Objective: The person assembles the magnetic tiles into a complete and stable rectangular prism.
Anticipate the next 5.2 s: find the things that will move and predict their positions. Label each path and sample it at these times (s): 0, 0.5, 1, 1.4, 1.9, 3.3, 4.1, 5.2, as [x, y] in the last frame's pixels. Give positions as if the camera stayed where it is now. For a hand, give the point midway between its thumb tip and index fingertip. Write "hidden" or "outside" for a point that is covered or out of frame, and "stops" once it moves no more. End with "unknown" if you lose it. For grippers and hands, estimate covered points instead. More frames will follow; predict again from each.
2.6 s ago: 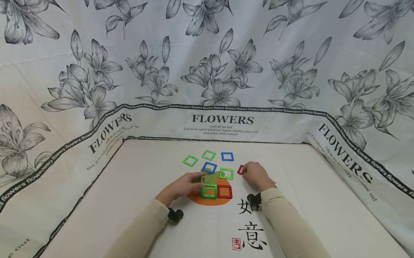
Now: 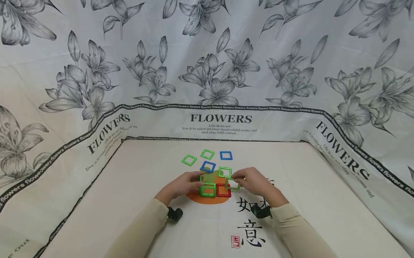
magnetic tile structure: [212, 188] [212, 189] [212, 188] [212, 188] [212, 189] [209, 187] [199, 184] [194, 180]
red square magnetic tile: [234, 184] [229, 190] [226, 193] [224, 194] [224, 193] [220, 192] [204, 193] hidden
left hand: [212, 178] [212, 178] [212, 178] [212, 178] [212, 178] [210, 173] [196, 171] [196, 168]
right hand: [239, 179] [235, 185] [233, 189] [231, 190] [230, 189] [226, 189] [210, 188] [191, 185]

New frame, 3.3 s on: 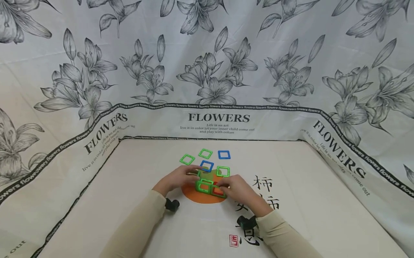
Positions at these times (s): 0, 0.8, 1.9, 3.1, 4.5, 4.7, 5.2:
magnetic tile structure: [208, 186] [197, 184] [193, 179] [193, 184] stops
red square magnetic tile: [219, 191] [202, 192] hidden [184, 190] stops
left hand: [208, 172] [194, 171] [194, 167] stops
right hand: [224, 188] [208, 187] [189, 184] [217, 174] [229, 175] stops

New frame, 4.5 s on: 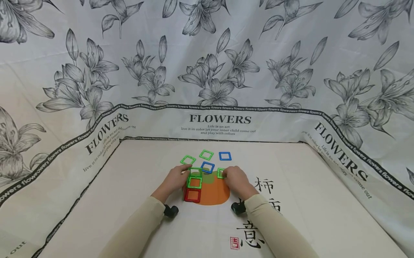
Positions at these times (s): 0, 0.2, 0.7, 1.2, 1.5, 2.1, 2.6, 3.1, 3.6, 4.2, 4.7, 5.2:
green square magnetic tile: [222, 173] [221, 173] [221, 174] [220, 172] [219, 173] [216, 178] [209, 180] [205, 179] stops
right hand: [230, 177] [230, 177] [228, 176] [227, 173] [227, 171] [220, 172] [215, 173] [212, 172] [210, 171] stops

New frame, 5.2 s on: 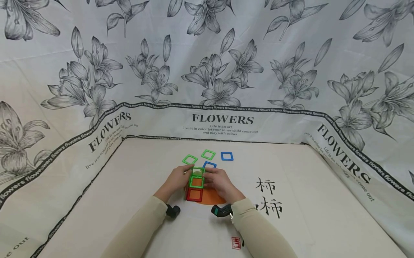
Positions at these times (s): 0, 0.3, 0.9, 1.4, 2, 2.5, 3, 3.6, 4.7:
blue square magnetic tile: [209, 166] [209, 166] [209, 166] [209, 166] [208, 167] [207, 166] [206, 167] [207, 171] [217, 170]
right hand: [211, 170] [210, 170] [213, 171] [217, 169] [216, 171] [213, 170] [213, 170] [215, 175] [223, 176]

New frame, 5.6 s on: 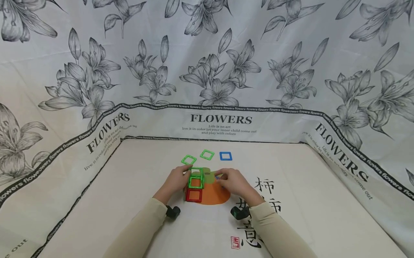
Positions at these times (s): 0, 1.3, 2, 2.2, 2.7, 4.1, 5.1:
blue square magnetic tile: [218, 177] [207, 191] [202, 192] stops
right hand: [222, 177] [212, 182] [210, 181] [209, 181] [210, 177] [207, 180] [207, 174]

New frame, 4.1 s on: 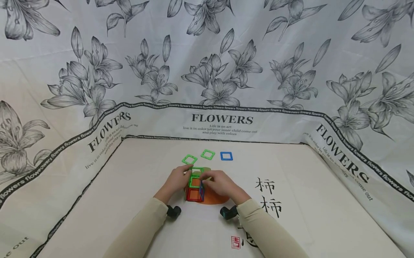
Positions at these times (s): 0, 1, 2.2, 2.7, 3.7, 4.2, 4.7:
right hand: [207, 180] [208, 174] [208, 172] [214, 169] [217, 165] [210, 167] [210, 164]

